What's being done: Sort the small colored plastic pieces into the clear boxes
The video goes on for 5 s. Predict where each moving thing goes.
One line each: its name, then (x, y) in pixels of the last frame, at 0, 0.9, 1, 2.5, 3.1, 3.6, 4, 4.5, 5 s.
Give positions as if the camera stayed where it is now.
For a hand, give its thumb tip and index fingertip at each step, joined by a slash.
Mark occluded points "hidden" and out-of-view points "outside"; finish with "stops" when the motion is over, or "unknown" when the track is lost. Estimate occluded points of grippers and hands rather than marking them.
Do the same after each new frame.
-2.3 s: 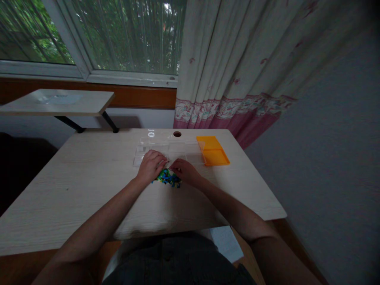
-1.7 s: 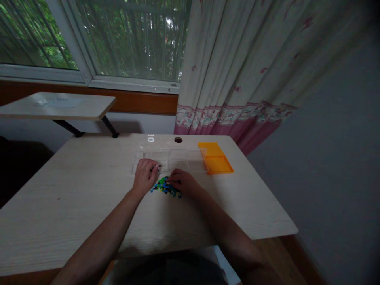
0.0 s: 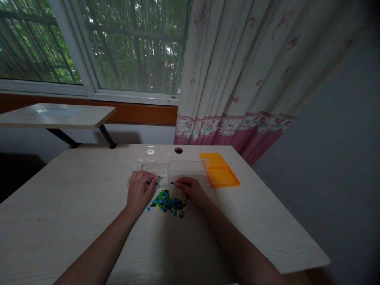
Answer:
left hand: (157, 178)/(156, 179) (159, 180)/(158, 179) (159, 180)/(159, 179) (157, 179)/(158, 178) (163, 185)/(166, 182) (166, 188)/(169, 182) (167, 188)/(168, 186) stops

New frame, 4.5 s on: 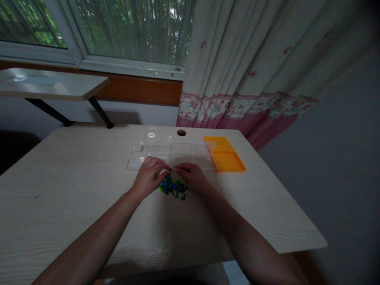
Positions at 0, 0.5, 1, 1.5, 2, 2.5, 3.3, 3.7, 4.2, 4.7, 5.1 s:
small black plastic piece: (171, 169) (171, 169) (167, 164) (167, 164) (167, 164) (167, 164) (161, 161) hidden hidden hidden hidden
left hand: (169, 172)/(170, 169) (169, 171)/(169, 169) (164, 165)/(164, 164) (164, 166)/(165, 164) (164, 166)/(164, 165) (164, 166)/(164, 164) (159, 161)/(158, 163) (159, 161)/(157, 164) (167, 170)/(169, 166) (169, 173)/(171, 169) (168, 173)/(170, 170)
right hand: (174, 170)/(173, 172) (174, 169)/(172, 172) (173, 176)/(170, 174) (172, 177)/(168, 174) (172, 176)/(169, 175) (173, 173)/(170, 173) (176, 168)/(174, 169) (176, 169)/(174, 169) (176, 169)/(174, 169) stops

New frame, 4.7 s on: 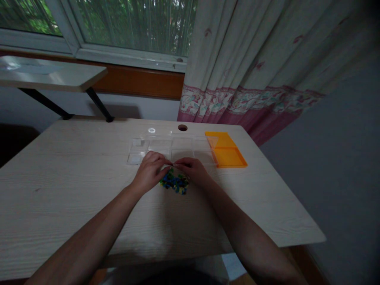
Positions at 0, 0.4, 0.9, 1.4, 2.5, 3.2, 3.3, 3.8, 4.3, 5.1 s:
left hand: (170, 168)/(172, 164) (169, 167)/(171, 165) (169, 166)/(170, 164) (169, 165)/(170, 163) (166, 161)/(167, 159) stops

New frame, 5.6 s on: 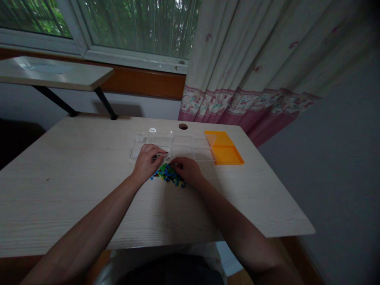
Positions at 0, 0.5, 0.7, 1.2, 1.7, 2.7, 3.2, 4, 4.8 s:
small black plastic piece: hidden hidden hidden hidden (173, 159) (174, 158) (173, 159) (172, 162) (162, 150)
left hand: (166, 154)/(166, 153) (166, 155)/(166, 153) (165, 155)/(166, 153) (164, 154)/(164, 153) (160, 151)/(160, 151) (168, 159)/(170, 153) (171, 163)/(174, 157) (171, 163)/(171, 161) (161, 151)/(160, 152)
right hand: (173, 166)/(170, 164) (172, 166)/(171, 164) (172, 167)/(171, 165) (172, 166)/(171, 165) (175, 161)/(174, 161) stops

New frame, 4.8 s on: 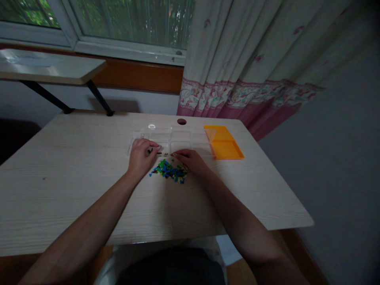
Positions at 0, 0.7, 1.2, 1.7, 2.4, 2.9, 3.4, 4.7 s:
right hand: (174, 155)/(171, 156) (174, 155)/(171, 156) (174, 155)/(172, 156) (171, 166)/(168, 165) (171, 164)/(166, 162) (170, 165)/(165, 163) stops

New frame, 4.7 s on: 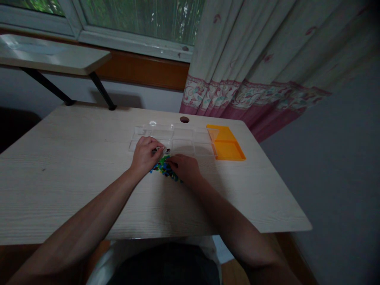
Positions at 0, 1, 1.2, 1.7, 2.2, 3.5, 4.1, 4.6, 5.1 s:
small black plastic piece: hidden (173, 153) (173, 153) (172, 153) (169, 150) (161, 142) (162, 144) hidden hidden
left hand: (163, 147)/(163, 147) (169, 155)/(171, 151) (170, 156)/(172, 151) (169, 155)/(171, 152) (169, 155)/(169, 153) (159, 144)/(159, 145) (160, 146)/(160, 147) (160, 146)/(161, 146) (168, 153)/(170, 151)
right hand: (169, 162)/(167, 161) (174, 154)/(172, 155) (174, 154)/(173, 155) (174, 154)/(172, 155) (174, 154)/(172, 153) (174, 165)/(170, 165) (173, 159)/(173, 159) (176, 154)/(174, 151) (175, 153)/(175, 158)

